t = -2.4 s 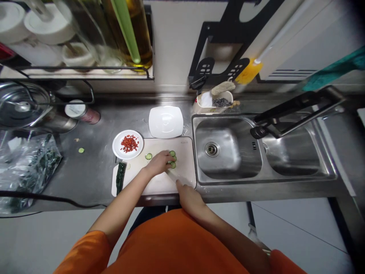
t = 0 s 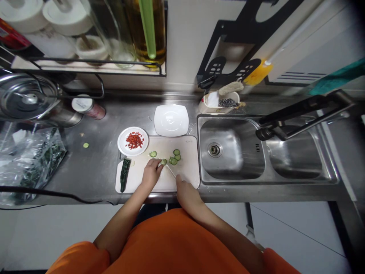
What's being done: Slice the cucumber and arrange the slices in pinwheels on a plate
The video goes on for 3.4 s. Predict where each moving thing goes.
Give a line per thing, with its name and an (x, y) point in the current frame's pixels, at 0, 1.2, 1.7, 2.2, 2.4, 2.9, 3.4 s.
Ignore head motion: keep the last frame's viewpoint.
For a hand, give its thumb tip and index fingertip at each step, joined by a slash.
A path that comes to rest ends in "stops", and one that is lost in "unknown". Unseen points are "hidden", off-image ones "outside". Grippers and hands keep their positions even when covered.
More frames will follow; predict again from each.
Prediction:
cucumber slice: (164, 161) (155, 154) stops
cucumber slice: hidden hidden hidden (174, 161) (173, 161) (167, 161) (162, 161)
left hand: (162, 164)/(162, 160) (154, 156)/(153, 157) (170, 159)/(171, 157) (172, 162)/(173, 162) (172, 162)/(172, 163) (162, 160)/(169, 161) (160, 164)/(160, 160)
right hand: (184, 186)/(178, 182) (191, 194)/(183, 184) (191, 192)/(183, 187) (191, 191)/(184, 186) (191, 191)/(184, 186) (192, 193)/(184, 182) (191, 190)/(184, 182)

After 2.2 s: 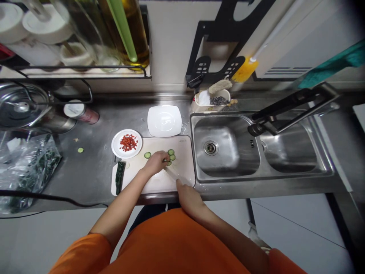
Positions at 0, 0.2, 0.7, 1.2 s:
cucumber slice: (168, 161) (167, 161) (162, 162) (156, 162)
left hand: (167, 162)/(168, 162) (166, 162)/(167, 163) (156, 161)/(163, 162) (155, 165)/(155, 160)

